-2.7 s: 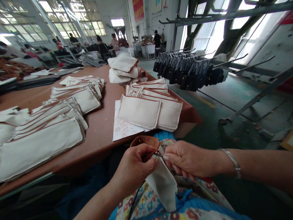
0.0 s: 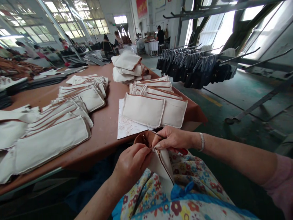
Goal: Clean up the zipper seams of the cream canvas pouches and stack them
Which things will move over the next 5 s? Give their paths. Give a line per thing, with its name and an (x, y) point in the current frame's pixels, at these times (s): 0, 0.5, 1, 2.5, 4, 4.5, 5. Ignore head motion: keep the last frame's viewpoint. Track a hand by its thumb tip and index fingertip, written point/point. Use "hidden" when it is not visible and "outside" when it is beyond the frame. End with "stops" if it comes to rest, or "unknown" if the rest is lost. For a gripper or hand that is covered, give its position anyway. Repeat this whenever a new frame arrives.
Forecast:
cream canvas pouch with brown trim: (160, 165) (162, 163) (164, 164) (160, 168) (156, 166) (128, 143) (114, 37)
thin metal tool with red handle: (169, 142) (173, 146) (175, 146) (170, 144) (158, 134) (139, 120) (141, 64)
left hand: (149, 155)/(151, 153) (151, 152)/(152, 152) (154, 152)/(156, 153) (158, 154)/(154, 167) (149, 146)/(144, 158) unknown
right hand: (156, 149)/(154, 150) (157, 148)/(156, 149) (160, 149)/(158, 151) (166, 160)/(163, 156) (156, 146)/(153, 142) (133, 134)/(138, 133) (130, 47)/(131, 53)

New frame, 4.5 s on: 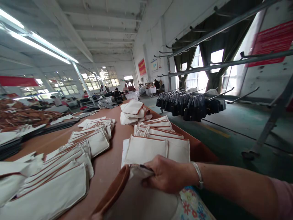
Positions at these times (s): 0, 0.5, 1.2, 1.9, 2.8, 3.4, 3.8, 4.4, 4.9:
cream canvas pouch with brown trim: (137, 199) (127, 97) (137, 106) stops
cream canvas pouch with brown trim: (146, 151) (146, 151) (148, 158) outside outside outside outside outside outside
thin metal tool with red handle: (147, 169) (145, 112) (177, 149) (170, 198) (170, 186) (170, 180) (171, 183) (173, 187) (177, 185)
right hand: (143, 187)/(147, 184) (138, 102)/(138, 105) (169, 143)/(168, 143) outside (162, 201)/(166, 205) (163, 202)/(163, 202) (174, 209)/(167, 214) (168, 206)/(174, 209) (168, 202)/(175, 207)

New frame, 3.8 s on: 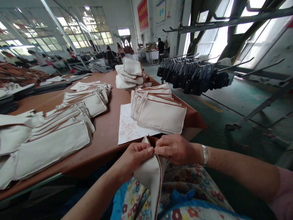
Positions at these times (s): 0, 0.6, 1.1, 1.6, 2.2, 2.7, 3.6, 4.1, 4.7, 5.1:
cream canvas pouch with brown trim: (151, 174) (159, 172) (160, 173) (138, 168) (145, 171) (150, 174) (151, 171) (149, 176) (149, 177) (150, 178)
thin metal tool with red handle: (162, 138) (164, 141) (168, 139) (163, 114) (162, 127) (162, 140) (169, 135) (162, 146) (157, 141) (156, 141)
left hand: (154, 148)/(152, 157) (158, 152)/(151, 159) (153, 153)/(147, 162) (148, 150)/(144, 153) (133, 168)/(136, 160) (153, 161)/(150, 159) (151, 158)/(151, 161) (151, 160)/(150, 165) (151, 155)/(148, 160) (151, 156)/(152, 159)
right hand: (162, 155)/(156, 158) (157, 153)/(162, 155) (158, 150)/(163, 154) (152, 127)/(151, 126) (153, 139)/(157, 139) (155, 153)/(153, 150) (160, 142)/(161, 142) (154, 157)/(155, 159) (150, 156)/(152, 151) (153, 153)/(154, 155)

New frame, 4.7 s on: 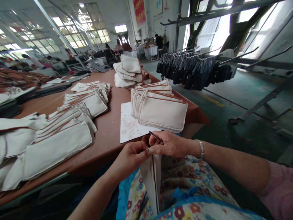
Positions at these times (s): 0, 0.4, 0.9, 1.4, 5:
cream canvas pouch with brown trim: (152, 175) (152, 176) (150, 182) (153, 182) (130, 63)
thin metal tool with red handle: (158, 139) (157, 138) (158, 142) (159, 145) hidden
left hand: (152, 153)/(149, 158) (153, 154)/(153, 157) (154, 154)/(150, 162) (154, 158)/(151, 166) unknown
right hand: (152, 154)/(154, 149) (154, 151)/(155, 153) (159, 160)/(154, 157) (156, 158)/(158, 159) (162, 89)/(162, 90)

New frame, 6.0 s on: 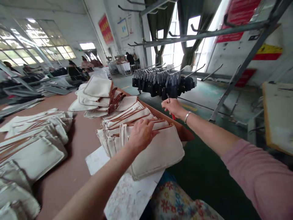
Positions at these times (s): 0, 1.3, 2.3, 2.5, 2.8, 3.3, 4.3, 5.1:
thin metal tool with red handle: (171, 110) hidden outside outside outside outside hidden outside
right hand: (162, 104)/(163, 106) (157, 149)/(159, 137) outside outside outside outside outside outside

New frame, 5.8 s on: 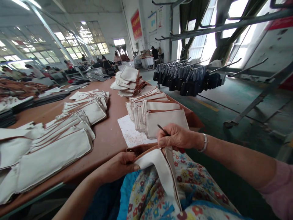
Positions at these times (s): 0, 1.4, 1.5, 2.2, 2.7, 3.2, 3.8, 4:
cream canvas pouch with brown trim: (160, 166) (152, 179) (152, 178) (155, 176) (154, 181) (154, 184) (155, 185) (158, 184)
thin metal tool with red handle: (168, 135) (163, 138) (162, 137) (162, 136) (166, 144) (165, 143) (164, 142) (168, 141)
left hand: (140, 165)/(139, 171) (153, 153)/(152, 157) (152, 153)/(152, 157) (155, 148)/(152, 156) (151, 153)/(151, 158) (156, 154)/(152, 161) (154, 157)/(153, 162) (154, 166)/(157, 161)
right hand: (158, 144)/(162, 148) (154, 148)/(155, 150) (155, 146)/(156, 149) (156, 146)/(156, 147) (158, 152)/(156, 155) (166, 155)/(162, 157) (157, 162)/(160, 159) (158, 158)/(162, 154)

